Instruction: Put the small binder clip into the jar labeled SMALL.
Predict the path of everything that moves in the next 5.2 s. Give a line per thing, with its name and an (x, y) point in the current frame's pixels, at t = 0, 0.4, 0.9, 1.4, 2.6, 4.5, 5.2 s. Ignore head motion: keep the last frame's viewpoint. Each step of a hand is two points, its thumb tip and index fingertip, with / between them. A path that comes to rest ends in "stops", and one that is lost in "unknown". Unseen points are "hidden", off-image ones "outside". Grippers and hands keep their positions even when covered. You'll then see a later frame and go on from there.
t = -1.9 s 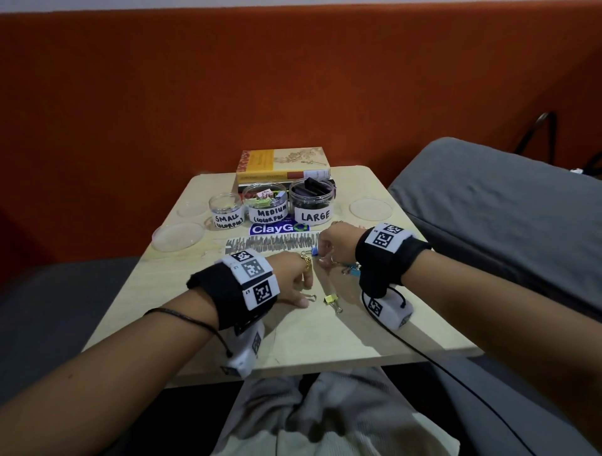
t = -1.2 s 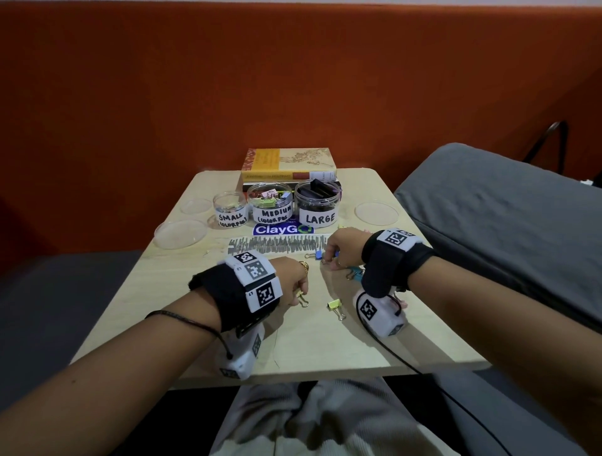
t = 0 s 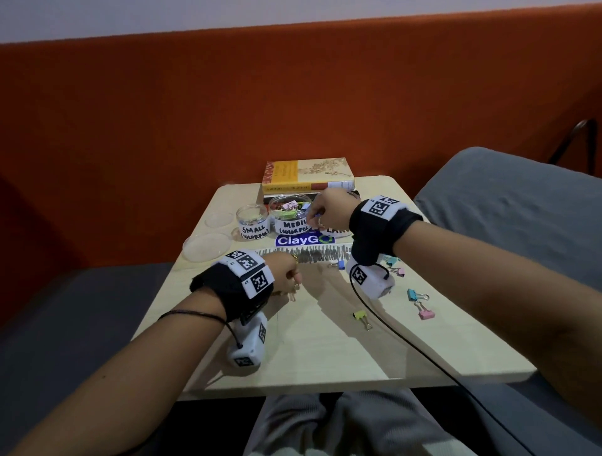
yellow binder clip: (293, 287) (252, 294) hidden hidden hidden hidden hidden
small binder clip: (318, 221) (268, 194) hidden hidden hidden hidden hidden
pink binder clip: hidden hidden hidden hidden (387, 241) (398, 238) (368, 216)
left hand: (292, 283)/(297, 285) (260, 265)/(264, 260) (261, 302)/(265, 270) (253, 289)/(254, 271) (318, 233)/(323, 220) (369, 242)/(369, 235) (311, 189)/(308, 201)
right hand: (318, 217)/(312, 223) (269, 195)/(263, 197) (259, 209)/(255, 214) (293, 268)/(281, 278) (361, 208)/(351, 213) (401, 235)/(393, 236) (371, 218)/(367, 216)

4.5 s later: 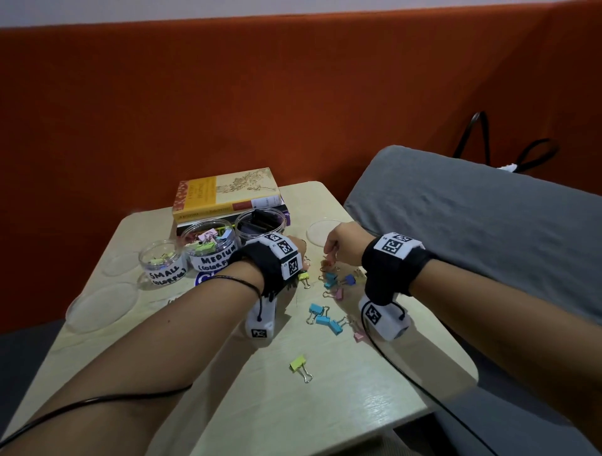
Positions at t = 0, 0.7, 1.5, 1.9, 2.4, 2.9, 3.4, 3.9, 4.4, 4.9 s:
yellow binder clip: (299, 365) (299, 365) (299, 365) (299, 365) (303, 369) (239, 311) (183, 259) hidden hidden hidden
pink binder clip: (330, 258) (294, 241) (157, 239) hidden hidden hidden hidden hidden hidden hidden
teal binder clip: (319, 314) (319, 314) (319, 314) (319, 314) (317, 313) (314, 324) (294, 313) (182, 246) (165, 258) hidden
left hand: (303, 262)/(301, 258) (225, 219)/(223, 234) (136, 213)/(146, 235) (165, 235)/(173, 245) (314, 368)/(301, 333) (303, 349)/(301, 328) (188, 260)/(190, 252) (189, 261)/(160, 221) (176, 273)/(137, 213) (258, 333)/(257, 252)
right hand: (334, 252)/(326, 253) (299, 240)/(296, 237) (167, 238)/(154, 227) (209, 249)/(200, 246) (331, 316)/(321, 308) (323, 324)/(316, 326) (295, 321)/(286, 316) (183, 247)/(176, 247) (166, 238)/(163, 239) (311, 261)/(297, 263)

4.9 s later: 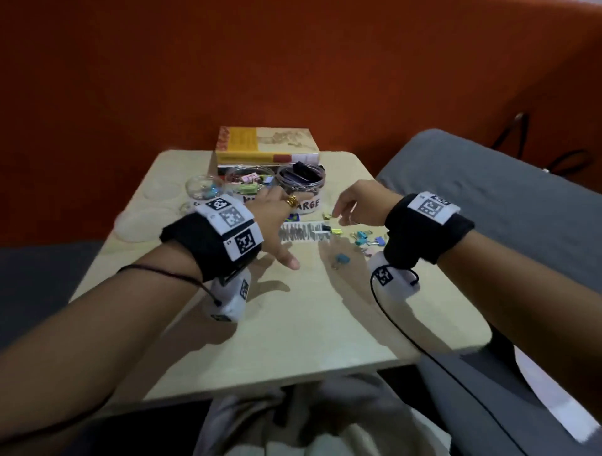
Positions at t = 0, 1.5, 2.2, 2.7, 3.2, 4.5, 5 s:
yellow binder clip: (336, 231) (338, 231) (281, 181) (208, 171) hidden hidden hidden
left hand: (298, 267)/(301, 198) (342, 239)/(329, 229) (285, 183)/(278, 196) (202, 175)/(193, 186) (204, 153)/(206, 166) (330, 225)/(330, 216) unknown
right hand: (351, 214)/(337, 216) (379, 238)/(379, 232) (343, 184)/(333, 188) (226, 161)/(217, 165) (221, 162)/(212, 160) (358, 234)/(355, 230) (360, 228)/(357, 221)

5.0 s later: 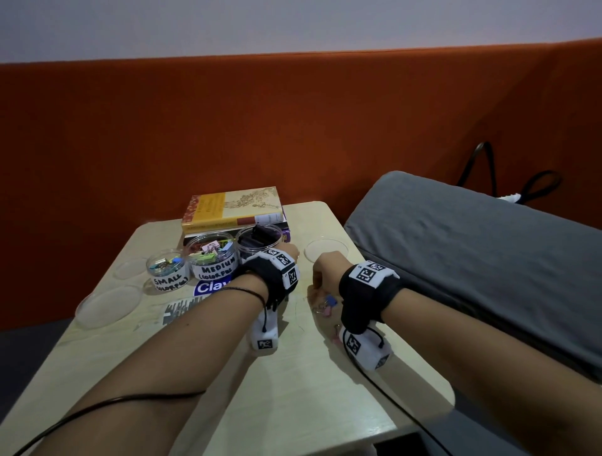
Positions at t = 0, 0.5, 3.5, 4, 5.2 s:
blue binder clip: (331, 301) hidden (325, 296) (208, 236) hidden
right hand: (320, 285)/(319, 277) (302, 263)/(297, 269) (328, 300)/(324, 292) (205, 242)/(208, 238) (348, 332)/(332, 331)

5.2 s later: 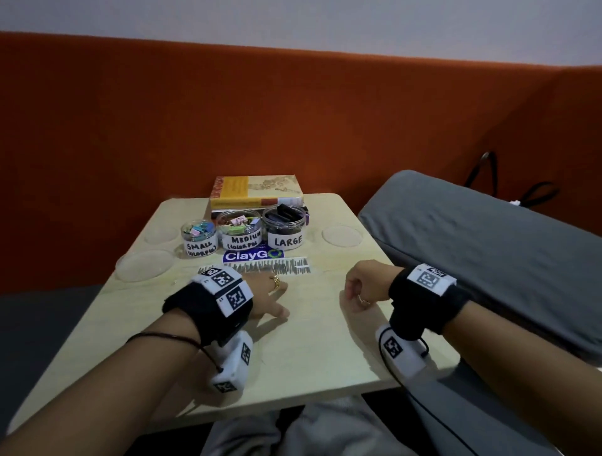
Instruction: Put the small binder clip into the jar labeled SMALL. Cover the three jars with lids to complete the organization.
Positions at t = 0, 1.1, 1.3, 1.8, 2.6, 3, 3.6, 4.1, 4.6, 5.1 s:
small clear lid: (161, 235) (161, 235) (161, 235) (165, 223) (172, 205) (191, 222) (203, 228) (207, 230) (195, 226) (195, 226)
wide frosted lid: (145, 264) (145, 264) (145, 264) (145, 264) (145, 264) hidden hidden hidden hidden (159, 222)
pink binder clip: (360, 300) (196, 219) hidden hidden hidden hidden hidden hidden hidden hidden
left hand: (292, 309)/(289, 281) (190, 250)/(176, 221) (176, 252)/(162, 220) (183, 234)/(158, 226) (189, 216)/(169, 202) (200, 226)/(193, 211) (209, 241)/(201, 217) (204, 233)/(200, 213) (191, 273)/(147, 236) (176, 251)/(165, 199)
right hand: (366, 300)/(350, 300) (202, 214)/(198, 213) (201, 230)/(199, 211) (194, 240)/(204, 223) (192, 243)/(201, 220) (199, 240)/(203, 208) (222, 231)/(213, 224) (217, 235)/(204, 219) (219, 246)/(203, 219) (230, 221)/(215, 202)

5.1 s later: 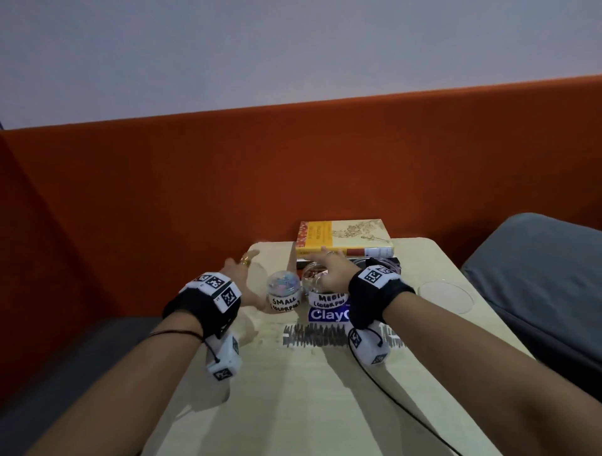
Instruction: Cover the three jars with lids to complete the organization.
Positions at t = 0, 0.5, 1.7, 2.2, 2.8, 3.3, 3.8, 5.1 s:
wide frosted lid: (252, 282) (328, 264) (331, 275) (327, 272) (323, 269) stops
clear round lid: (446, 296) hidden hidden hidden (429, 290) (405, 244) (376, 270) (381, 271)
left hand: (265, 309)/(257, 253) (336, 288)/(314, 254) (340, 307)/(327, 262) (380, 293)/(373, 251) (397, 314)/(388, 262) (386, 292)/(374, 246) (349, 290)/(365, 253) (380, 299)/(371, 258)
right hand: (318, 279)/(303, 257) (341, 256)/(338, 256) (333, 268)/(331, 258) (422, 255)/(409, 251) (414, 303)/(431, 273) (390, 242)/(419, 235) (370, 287)/(372, 254) (387, 270)/(382, 259)

